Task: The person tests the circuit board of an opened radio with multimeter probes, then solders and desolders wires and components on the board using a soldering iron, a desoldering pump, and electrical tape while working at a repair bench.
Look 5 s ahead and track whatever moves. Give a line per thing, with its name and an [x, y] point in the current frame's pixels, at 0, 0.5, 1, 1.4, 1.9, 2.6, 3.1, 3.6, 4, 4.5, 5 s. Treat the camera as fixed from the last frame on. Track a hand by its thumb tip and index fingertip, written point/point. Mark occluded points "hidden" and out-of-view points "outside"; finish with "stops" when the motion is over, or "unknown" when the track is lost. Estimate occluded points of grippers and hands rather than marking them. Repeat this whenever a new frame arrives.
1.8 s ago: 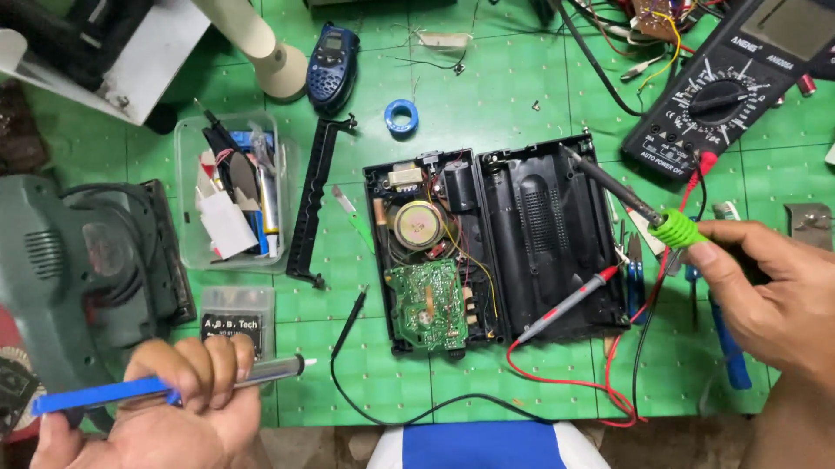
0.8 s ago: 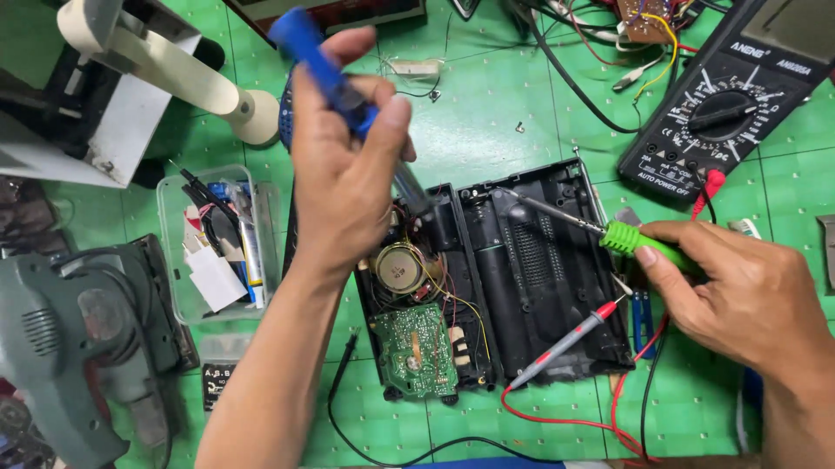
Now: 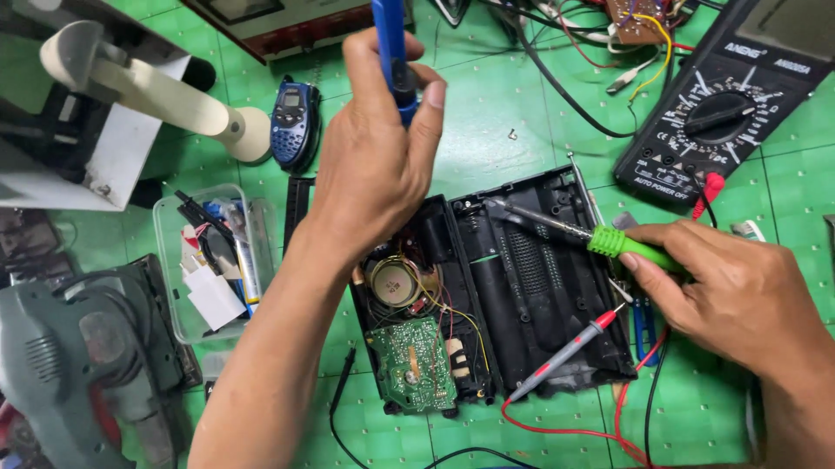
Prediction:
blue and silver desoldering pump: [406, 104] [419, 111] [411, 115] [407, 116] [414, 122] [420, 129] [420, 129] [183, 185] [110, 313] [148, 359] [506, 423]
green-handled soldering iron: [607, 242] [593, 237] [591, 235] [589, 233] [590, 232] [591, 233] [592, 233] [659, 224] [726, 242] [758, 285] [791, 315]
left hand: [437, 85]/[407, 49] [451, 105]/[430, 84] [443, 115]/[425, 94] [435, 116]/[418, 100] [444, 123]/[426, 105] [451, 130]/[434, 114] [450, 127]/[432, 114] [50, 189]/[214, 172] outside/[130, 292] [156, 364]/[132, 330] [535, 402]/[537, 408]
right hand: [633, 253]/[629, 236] [616, 251]/[630, 242] [613, 249]/[631, 243] [609, 247]/[622, 236] [609, 244]/[622, 236] [611, 243]/[625, 240] [612, 243]/[627, 238] [677, 246]/[691, 221] [745, 271]/[752, 244] [781, 316]/[798, 290] [800, 345]/[831, 324]

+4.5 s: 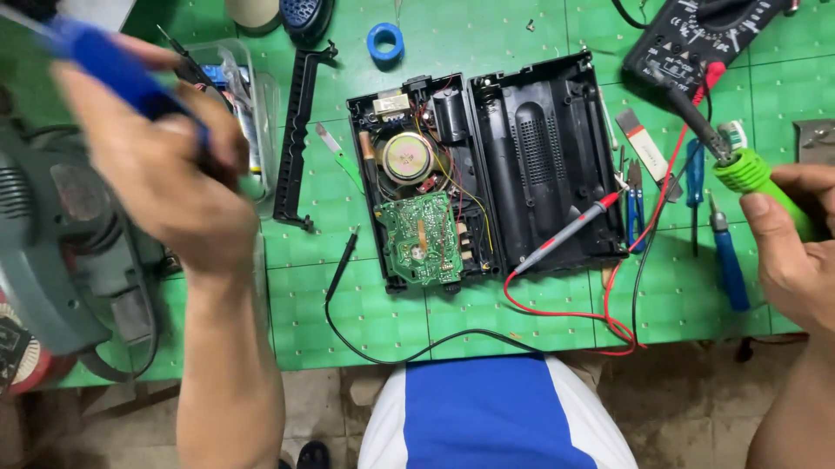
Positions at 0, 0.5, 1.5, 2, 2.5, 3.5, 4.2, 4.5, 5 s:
blue and silver desoldering pump: [180, 124] [514, 288] [504, 332] [278, 313] [298, 280] [300, 287] [302, 281] [309, 276] [299, 293]
green-handled soldering iron: [742, 171] [773, 185] [762, 229] [676, 307] [638, 313] stops
red and grey multimeter probe: [569, 231] [569, 231] [564, 279] [557, 279] stops
left hand: [185, 138]/[168, 76] [544, 265]/[545, 272] [529, 323]/[538, 299] [310, 292]/[261, 257] [320, 269]/[274, 246] [317, 276]/[277, 255] [317, 274]/[297, 255] [323, 267]/[301, 249] [383, 326]/[375, 333]
right hand: [760, 195]/[775, 173] [779, 209]/[805, 191] [774, 254]/[792, 233] [694, 321]/[705, 302] [654, 326]/[668, 315] [648, 329]/[656, 317] stops

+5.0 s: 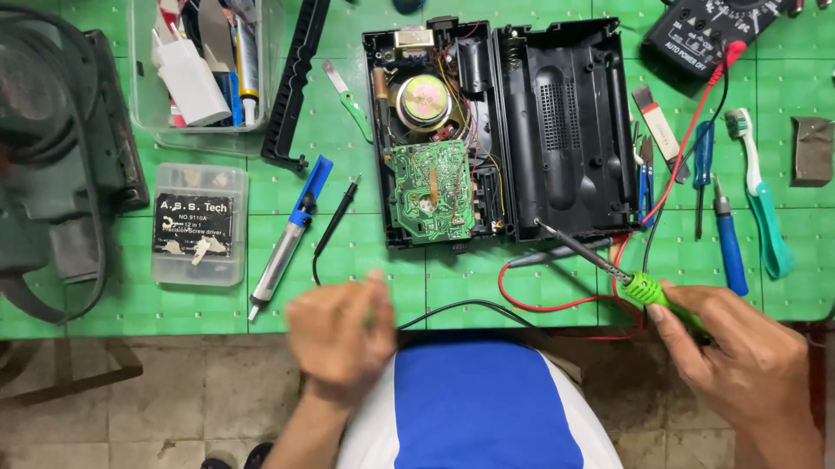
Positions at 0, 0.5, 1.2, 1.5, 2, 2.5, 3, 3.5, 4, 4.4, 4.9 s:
green-handled soldering iron: [643, 289] [644, 291] [643, 293] [643, 293] [647, 290] [647, 287] [645, 288] [648, 289] [656, 287] [670, 280] [700, 266]
left hand: [384, 277]/[375, 283] [446, 296]/[442, 285] [448, 290]/[441, 282] [448, 290]/[442, 282] [449, 289]/[441, 283] [449, 289]/[441, 281] [449, 289]/[441, 281] [449, 289]/[442, 282] [406, 308]/[402, 298] [330, 289]/[326, 283] [297, 241]/[272, 228]
right hand: [659, 301]/[665, 290] [659, 302]/[665, 290] [663, 308]/[668, 296] [659, 309]/[670, 297] [659, 306]/[672, 297] [660, 301]/[669, 289] [662, 302]/[669, 291] [666, 305]/[671, 294] [670, 314]/[682, 286] [684, 303]/[691, 279] [695, 288]/[702, 267]

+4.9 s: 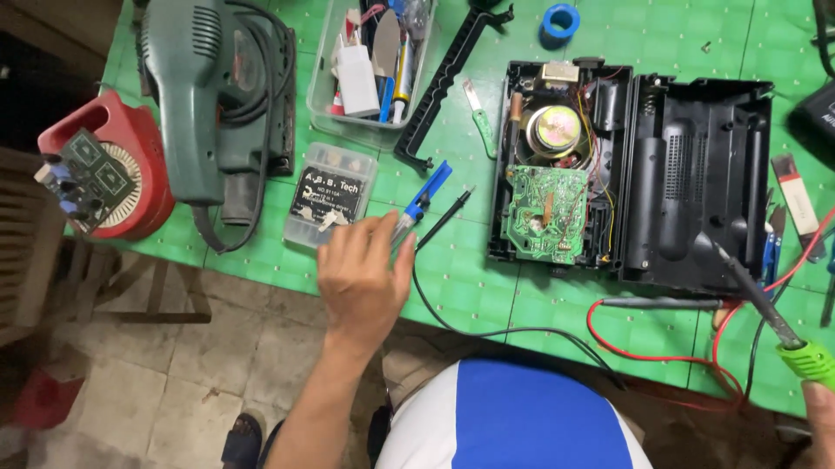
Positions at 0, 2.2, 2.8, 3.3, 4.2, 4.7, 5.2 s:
blue and silver desoldering pump: [403, 225] [413, 197] [406, 212] [401, 225] stops
green-handled soldering iron: [809, 362] [832, 343] outside outside [763, 330] [746, 342] [729, 343]
blue solder wire spool: [560, 23] [560, 23] hidden hidden [663, 373] [626, 371] [585, 359]
left hand: [411, 235]/[394, 218] [458, 198]/[452, 178] [562, 33]/[554, 14] unknown
right hand: [798, 385]/[810, 364] [831, 370]/outside outside outside [722, 350]/[718, 334] [702, 361]/[702, 354] [708, 370]/[708, 353]

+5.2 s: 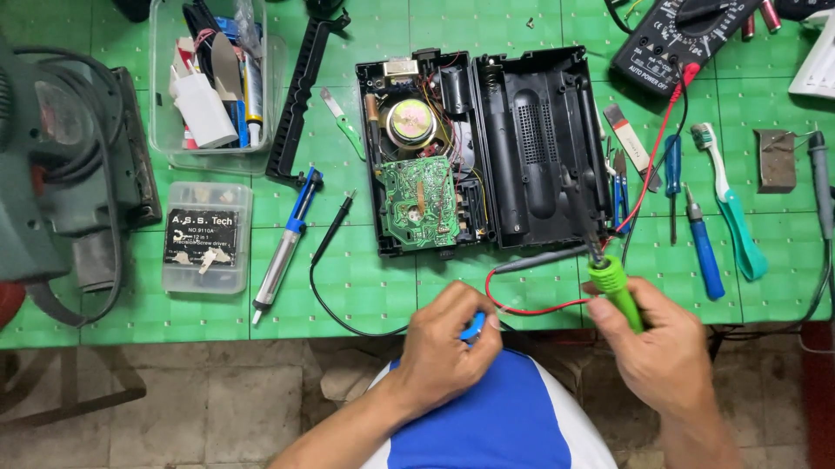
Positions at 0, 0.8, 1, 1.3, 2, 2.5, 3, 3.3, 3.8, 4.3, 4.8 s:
green-handled soldering iron: [608, 276] [610, 312] [606, 309] [603, 309] [601, 308] [603, 308] [603, 308] [604, 308] [607, 305] stops
blue solder wire spool: [472, 327] [473, 280] [475, 280] [483, 275] stops
left hand: [493, 315]/[493, 321] [491, 272]/[483, 284] [492, 272]/[483, 284] [497, 269]/[489, 278] stops
right hand: [596, 304]/[596, 290] [630, 332]/[631, 315] [626, 328]/[627, 311] [623, 327]/[626, 311] [622, 326]/[623, 308] [621, 325]/[625, 309] [622, 323]/[624, 309] [623, 324]/[622, 312] [624, 322]/[625, 309] [628, 321]/[626, 310] [633, 319]/[630, 308]

